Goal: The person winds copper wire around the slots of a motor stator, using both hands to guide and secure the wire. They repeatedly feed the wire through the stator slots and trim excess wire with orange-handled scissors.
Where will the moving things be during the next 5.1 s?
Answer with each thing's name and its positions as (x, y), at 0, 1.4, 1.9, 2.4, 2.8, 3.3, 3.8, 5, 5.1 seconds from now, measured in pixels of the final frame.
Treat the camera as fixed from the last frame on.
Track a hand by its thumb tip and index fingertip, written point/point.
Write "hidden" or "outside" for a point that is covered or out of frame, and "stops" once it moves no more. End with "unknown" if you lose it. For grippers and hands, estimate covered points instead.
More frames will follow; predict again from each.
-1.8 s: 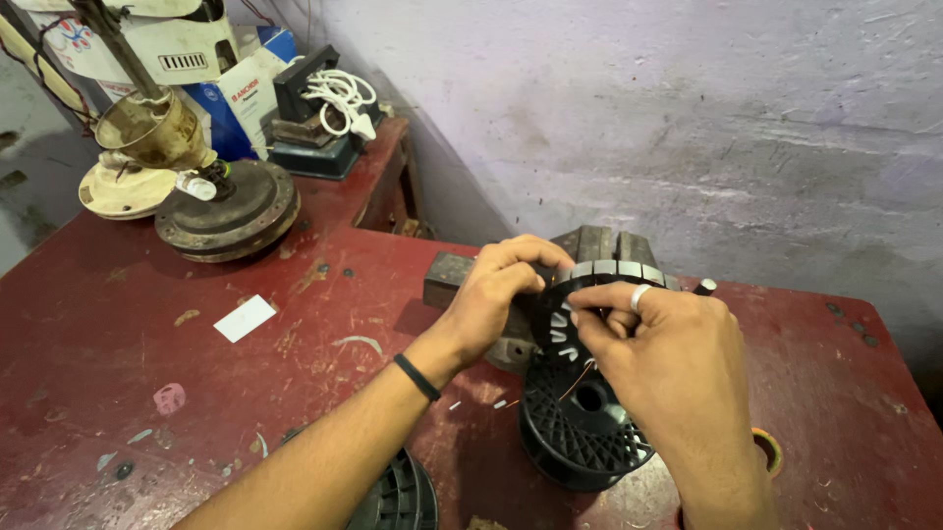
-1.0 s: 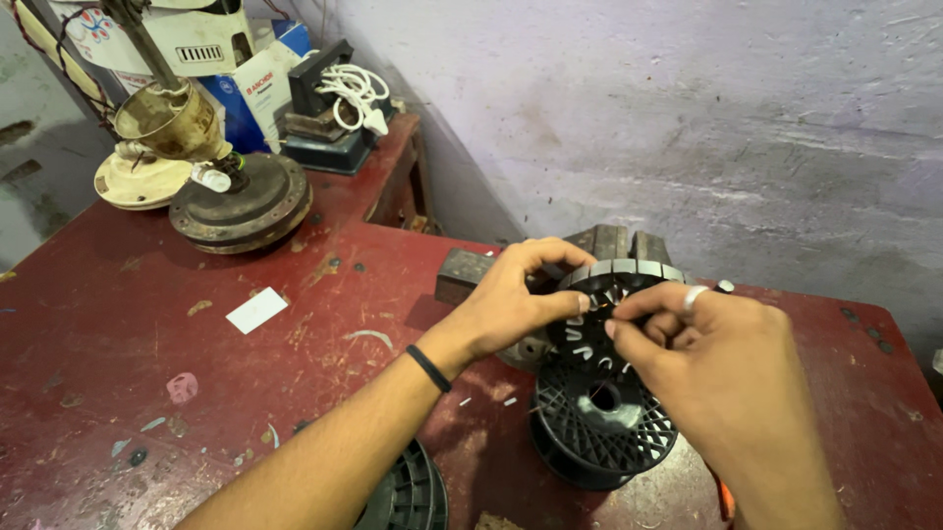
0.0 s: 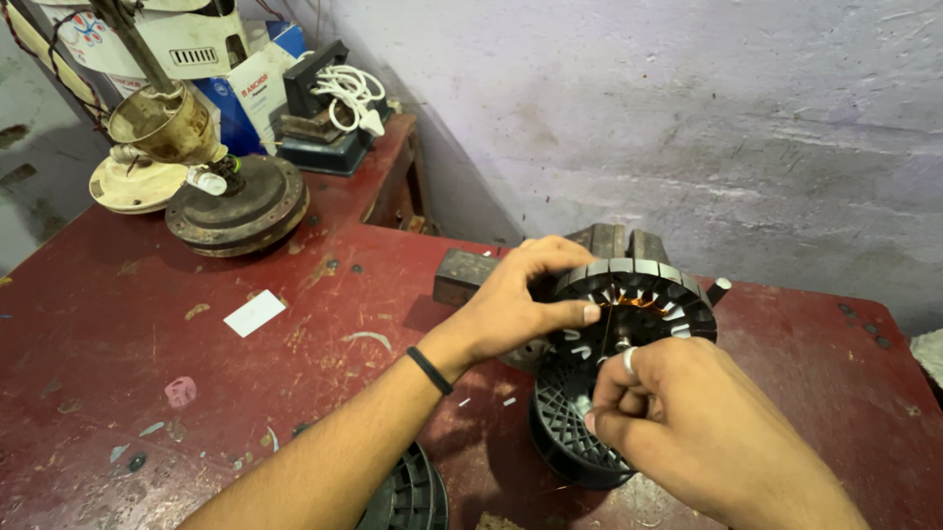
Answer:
black ribbed spool of copper wire: (398, 495) (398, 495) (398, 495) (398, 495) (398, 495) (398, 495) (398, 495) (333, 477) (337, 498)
thin copper wire strand: (604, 350) (594, 322) (605, 365) (549, 372) (566, 362) (589, 349) (554, 400) hidden hidden
left hand: (597, 318)/(602, 274) (603, 306)/(607, 258) (602, 313)/(600, 268) (603, 313)/(604, 267) (583, 291)/(608, 255) (602, 300)/(603, 256) (548, 248)/(562, 226) (334, 521)/(363, 488) (305, 491)/(331, 448)
right hand: (607, 427)/(620, 436) (587, 289)/(604, 354) (601, 326)/(604, 349) (461, 522)/(482, 519) (565, 358)/(598, 413) (544, 456)/(559, 460) (525, 513)/outside outside/(325, 487) outside/(304, 466)

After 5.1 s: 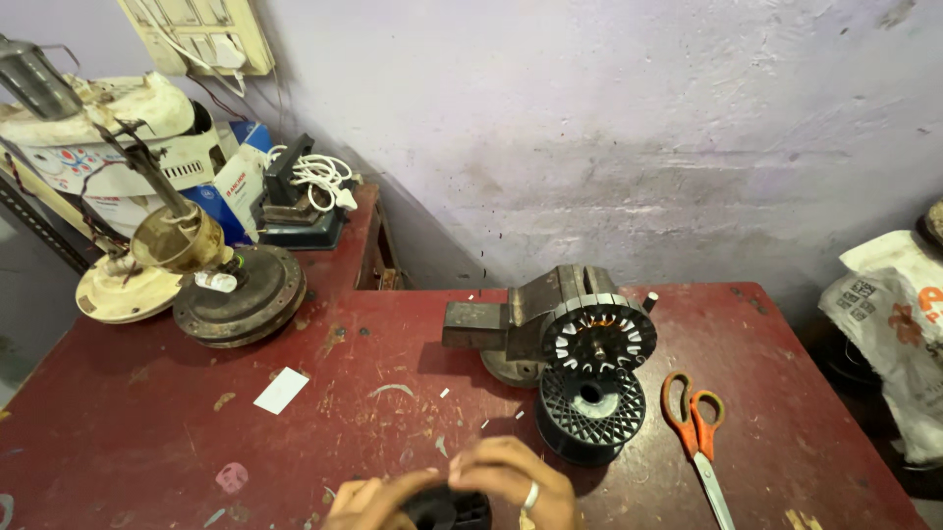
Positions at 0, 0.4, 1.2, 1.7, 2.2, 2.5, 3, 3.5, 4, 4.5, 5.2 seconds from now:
black ribbed spool of copper wire: (439, 511) (438, 454) (213, 430) (60, 442) (285, 485) (414, 505) (446, 522) stops
thin copper wire strand: hidden hidden (640, 395) (669, 401) (634, 381) (615, 371) (587, 355) (593, 356) (576, 390) (575, 414) (558, 317)
left hand: (408, 515)/(422, 477) (356, 460)/(365, 428) (187, 446)/(128, 409) (127, 433)/(46, 406) (246, 489)/(245, 427) (414, 518)/(435, 453) (560, 454)/(561, 345) (581, 341)/(573, 302) (565, 346)/(567, 303) (579, 378)/(575, 362) (528, 352)/(537, 321)
right hand: (479, 519)/(460, 473) (554, 521)/(559, 516) (653, 393)/(650, 394) (677, 402)/(678, 405) (699, 450)/(687, 465) (685, 433)/(696, 424) (585, 356)/(603, 354) (599, 367)/(609, 373) (574, 429)/(584, 429) (572, 438)/(591, 438) (563, 318)/(568, 305)

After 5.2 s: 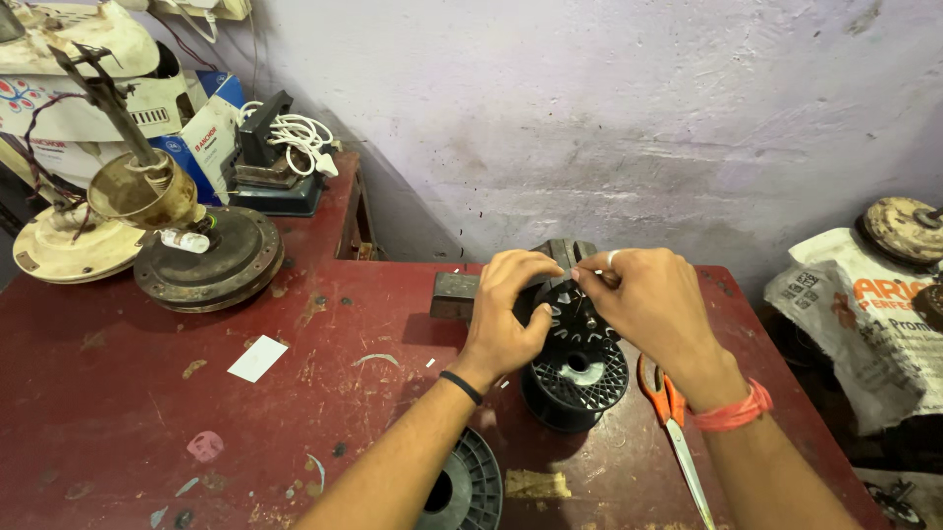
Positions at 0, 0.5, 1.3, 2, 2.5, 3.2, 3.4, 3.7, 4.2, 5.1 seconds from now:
thin copper wire strand: (573, 275) (555, 270) (582, 294) (590, 302) (589, 315) (595, 333) (597, 336) (599, 333) (610, 336) (591, 368)
left hand: (544, 308)/(555, 277) (557, 298)/(549, 272) (538, 289)/(558, 270) (552, 279)/(570, 268) (561, 294)/(559, 277) (566, 297)/(563, 274) (568, 299)/(564, 272) (576, 303)/(565, 273) (583, 308)/(568, 279) (580, 296)/(572, 263)
right hand: (579, 276)/(582, 265) (554, 262)/(559, 256) (588, 295)/(599, 289) (592, 301)/(598, 307) (592, 325)/(597, 330) (605, 340)/(605, 345) (607, 344)/(609, 353) (602, 345)/(606, 351) (618, 350)/(622, 350) (598, 420)/(602, 422)

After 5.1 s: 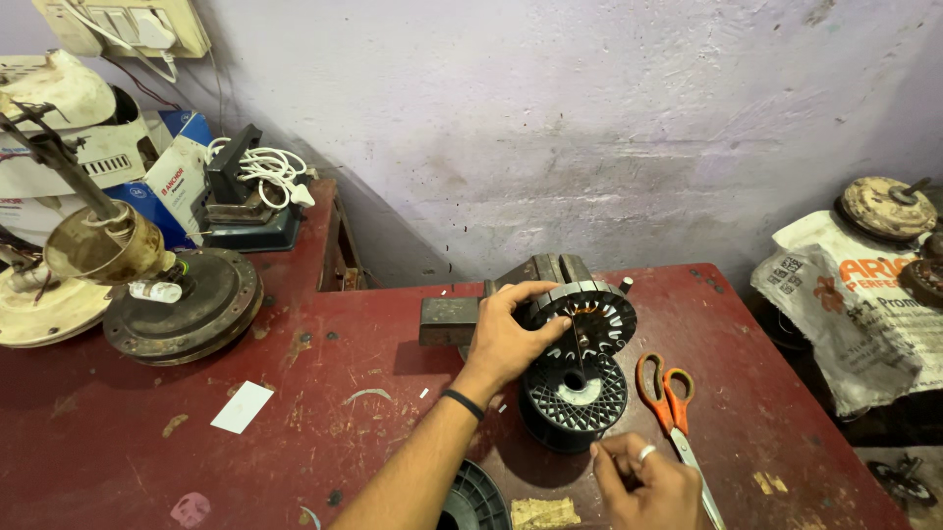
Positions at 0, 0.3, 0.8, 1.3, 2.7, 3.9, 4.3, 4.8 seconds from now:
thin copper wire strand: (586, 395) (581, 420) (570, 339) (559, 405) (561, 311) (557, 327) (580, 345) (590, 390)
left hand: (567, 324)/(556, 289) (567, 324)/(555, 292) (565, 329)/(556, 290) (562, 331)/(562, 295) (534, 332)/(543, 309) (526, 329)/(545, 310) (535, 334)/(546, 311) (538, 334)/(543, 311)
right hand: (599, 451)/(603, 451) (578, 517)/(575, 502) (568, 342)/(575, 333) (576, 513)/(557, 506) (567, 308)/(571, 299) (566, 331)/(582, 336) (586, 354)/(593, 361) (601, 416)/(608, 423)

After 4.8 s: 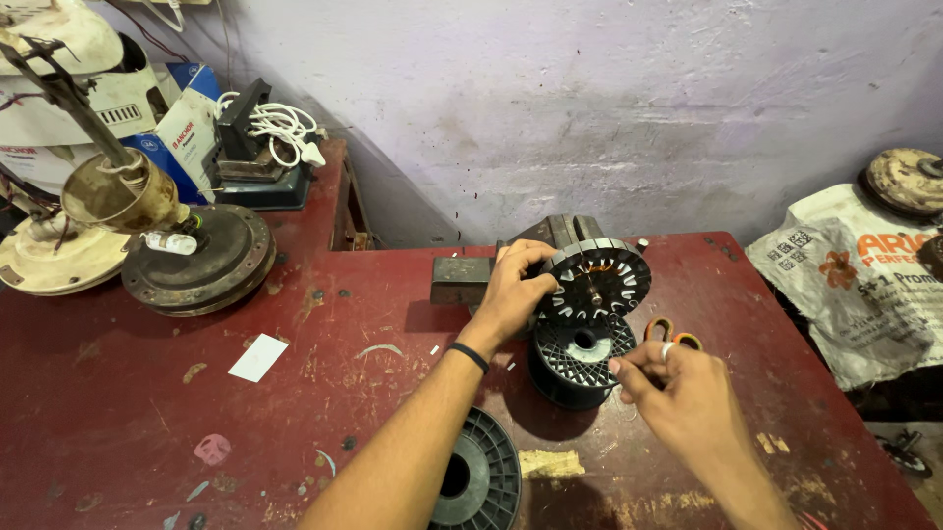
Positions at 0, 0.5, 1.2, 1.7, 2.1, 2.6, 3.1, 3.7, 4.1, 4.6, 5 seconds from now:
thin copper wire strand: (604, 339) (599, 353) (618, 357) (612, 305) (590, 293) (579, 361) (587, 364) (611, 312) (589, 321) (563, 255) (549, 244)
left hand: (553, 284)/(559, 262) (579, 278)/(564, 257) (581, 277)/(576, 247) (584, 279)/(574, 251) (578, 281)/(572, 252) (578, 279)/(565, 238) (580, 316)/(570, 300) (587, 315)/(587, 298) (583, 318)/(586, 302) (564, 280)/(552, 253) (555, 270)/(544, 255)
right hand: (614, 362)/(621, 370) (607, 403)/(614, 412) (646, 397)/(667, 393) (632, 313)/(634, 314) (591, 292)/(593, 295) (579, 443)/(573, 440) (590, 425)/(590, 430) (631, 327)/(638, 357) (581, 330)/(587, 341) (570, 251)/(568, 244) (555, 242)/(556, 234)

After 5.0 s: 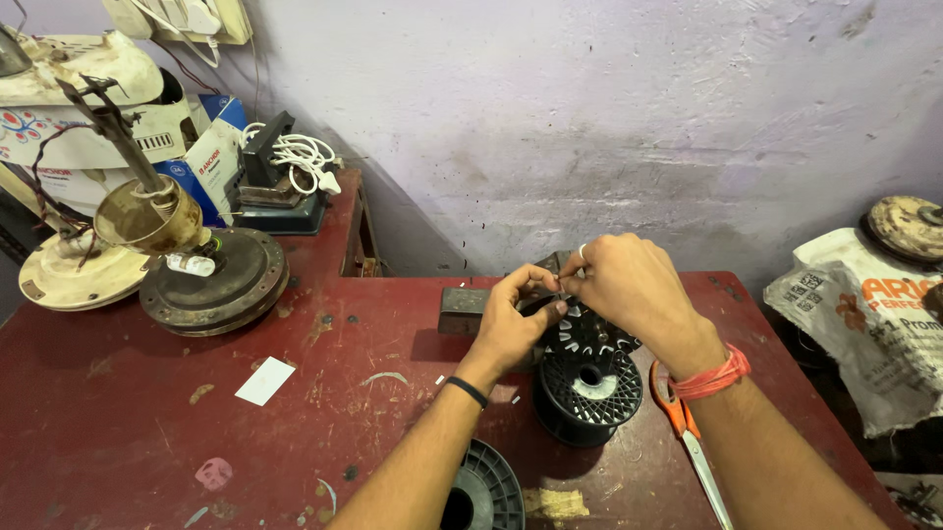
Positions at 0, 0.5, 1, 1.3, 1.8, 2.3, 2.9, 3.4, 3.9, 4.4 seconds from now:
thin copper wire strand: (560, 284) (569, 290) (562, 281) (571, 285) (552, 315) (560, 315) (574, 321) (593, 316) (578, 315) (591, 317)
left hand: (565, 309)/(554, 294) (562, 304)/(566, 289) (569, 302)/(559, 293) (564, 305)/(567, 288) (537, 313)/(564, 287) (546, 315)/(573, 298) (571, 316)/(567, 289) (584, 320)/(581, 283) (564, 319)/(580, 283) (583, 319)/(578, 288)
right hand: (567, 283)/(567, 275) (576, 291)/(584, 276) (564, 272)/(563, 261) (576, 275)/(577, 261) (556, 325)/(561, 308) (567, 322)/(571, 309) (577, 329)/(584, 313) (599, 315)/(605, 311) (582, 312)/(590, 312) (598, 318)/(600, 320)

